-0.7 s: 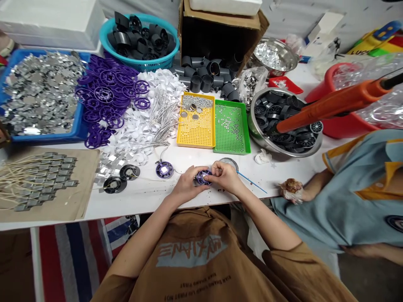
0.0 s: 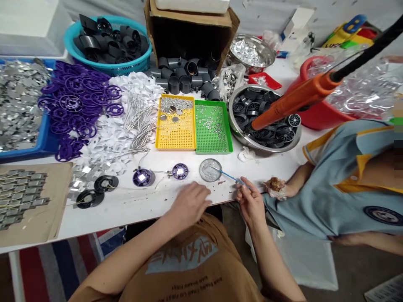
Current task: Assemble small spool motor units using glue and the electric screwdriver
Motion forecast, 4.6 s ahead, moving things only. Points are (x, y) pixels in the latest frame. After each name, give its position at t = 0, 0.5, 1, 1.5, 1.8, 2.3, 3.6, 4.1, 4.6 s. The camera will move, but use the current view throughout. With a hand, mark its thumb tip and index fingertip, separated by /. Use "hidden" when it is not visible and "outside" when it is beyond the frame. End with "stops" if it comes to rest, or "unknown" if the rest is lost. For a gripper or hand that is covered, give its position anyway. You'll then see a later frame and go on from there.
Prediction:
blue glue brush: (232, 178) (238, 179) (242, 178) (237, 177) (235, 171) (210, 172) (210, 171) (211, 173) (213, 173)
left hand: (206, 198)/(207, 190) (221, 207)/(222, 195) (224, 206)/(223, 195) (217, 200)/(218, 193) (186, 178)/(177, 166) stops
right hand: (241, 187)/(240, 180) (239, 184)/(235, 178) (247, 183)/(244, 180) (247, 178)/(242, 177) (247, 171)/(241, 173) (217, 172)/(212, 170) (216, 171)/(212, 170) (217, 172)/(213, 172) (220, 173)/(216, 171)

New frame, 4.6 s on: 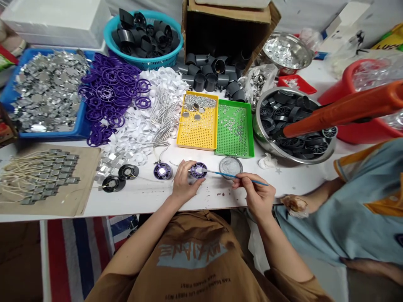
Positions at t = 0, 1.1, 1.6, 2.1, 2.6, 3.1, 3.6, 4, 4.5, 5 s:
blue glue brush: (236, 177) (233, 186) (231, 185) (232, 187) (235, 184) (232, 187) (233, 181) (263, 183) (259, 187) (259, 184)
purple spool unit with wire: (199, 170) (198, 170) (199, 170) (198, 170) (198, 170) (199, 171) (199, 170) (200, 160) stops
left hand: (205, 177)/(197, 164) (204, 177)/(196, 163) (205, 177)/(196, 163) (205, 177)/(195, 164) (206, 177)/(195, 164) (207, 178)/(195, 164) (207, 177)/(195, 164) (216, 176)/(207, 163) (236, 203)/(237, 187) (236, 204)/(235, 188)
right hand: (244, 178)/(238, 175) (237, 192)/(230, 187) (234, 190)/(228, 186) (237, 191)/(231, 187) (240, 188)/(235, 183) (239, 190)/(234, 187) (244, 180)/(237, 180) (269, 187)/(265, 182) (264, 191)/(260, 187) (272, 186)/(265, 185)

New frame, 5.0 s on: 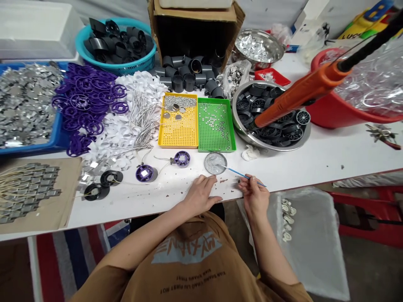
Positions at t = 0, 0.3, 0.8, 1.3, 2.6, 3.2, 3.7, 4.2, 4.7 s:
blue glue brush: (242, 175) (238, 171) (197, 177) (191, 186) (192, 175) (192, 179) (238, 174) (240, 173) (240, 172)
purple spool unit with wire: (145, 173) (145, 173) (156, 182) (162, 183) (167, 181) stops
left hand: (221, 198)/(219, 183) (179, 180)/(172, 169) (161, 186)/(154, 172) (163, 189)/(159, 176) (173, 187)/(165, 173) (174, 187)/(165, 173) (174, 184)/(165, 172) stops
right hand: (252, 177)/(247, 176) (249, 169)/(243, 173) (207, 176)/(203, 174) (198, 188)/(192, 184) (195, 174)/(192, 174) (197, 178)/(194, 177) (245, 176)/(242, 174) (248, 175)/(245, 173) (252, 169)/(246, 174)

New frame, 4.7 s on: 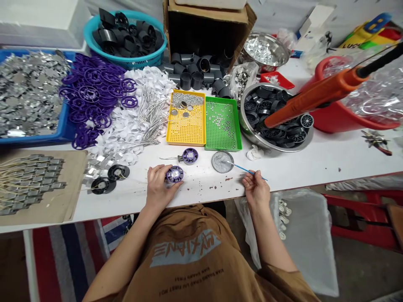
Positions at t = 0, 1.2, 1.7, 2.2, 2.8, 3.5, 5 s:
blue glue brush: (246, 170) (216, 177) (205, 181) (207, 177) (208, 173) (208, 175) (209, 179)
right hand: (258, 168)/(252, 172) (226, 178)/(222, 175) (208, 183)/(204, 180) (213, 179)/(207, 176) (215, 171)/(210, 171) (217, 173)/(212, 173) (214, 179)/(209, 177)

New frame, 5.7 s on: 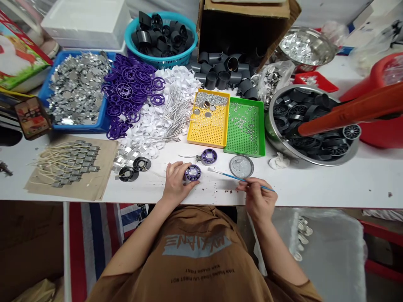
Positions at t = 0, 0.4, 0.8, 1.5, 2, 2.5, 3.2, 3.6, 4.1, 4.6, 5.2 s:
blue glue brush: (242, 180) (264, 183) (227, 183) (226, 179) (229, 181) (226, 179) (226, 176) (227, 175) (260, 181) (252, 171) hidden
left hand: (197, 181)/(191, 166) (191, 153)/(190, 143) (195, 183)/(196, 163) (196, 181)/(196, 164) (196, 181)/(196, 164) (196, 181)/(195, 164) (196, 182)/(195, 164) (196, 181)/(195, 164) (196, 181)/(196, 164) (193, 139)/(195, 133) (202, 109)/(205, 109)
right hand: (254, 183)/(247, 181) (276, 186)/(269, 183) (234, 185)/(228, 182) (234, 180)/(227, 178) (241, 181)/(234, 179) (235, 178)/(228, 178) (237, 173)/(230, 174) (238, 172)/(231, 174) (273, 184)/(266, 182) (256, 173)/(253, 173) (207, 119)/(208, 116)

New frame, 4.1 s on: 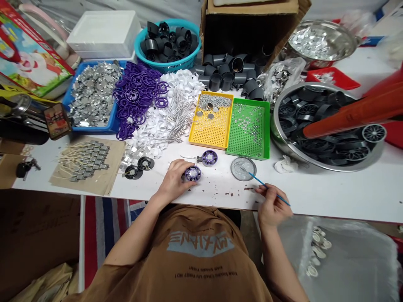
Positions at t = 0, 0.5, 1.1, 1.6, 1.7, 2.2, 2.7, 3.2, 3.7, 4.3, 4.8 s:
blue glue brush: (264, 185) (255, 175) hidden hidden hidden (267, 182) stops
small round metal disc: (211, 117) (211, 117) (212, 117) (214, 153) (213, 154) (210, 155) stops
small round metal disc: (200, 113) (200, 113) (202, 113) (205, 112) (195, 122) (187, 151) (196, 153) (198, 166) (192, 173) stops
left hand: (196, 182)/(196, 165) (193, 140)/(195, 134) (206, 110)/(209, 111) (205, 116)/(205, 106) (195, 125)/(194, 116) (185, 152)/(186, 146) (196, 155)/(196, 150) (195, 166)/(196, 157) (180, 164)/(181, 159) (194, 171)/(195, 162) (197, 169)/(199, 164)
right hand: (275, 189)/(270, 186) (257, 176)/(255, 176) (211, 120)/(212, 117) (213, 157)/(212, 152) (211, 159)/(210, 153) (216, 164)/(211, 152) (217, 168)/(208, 156) (198, 173)/(196, 157) (192, 177)/(192, 170) (213, 184)/(210, 177) (214, 185)/(209, 181)

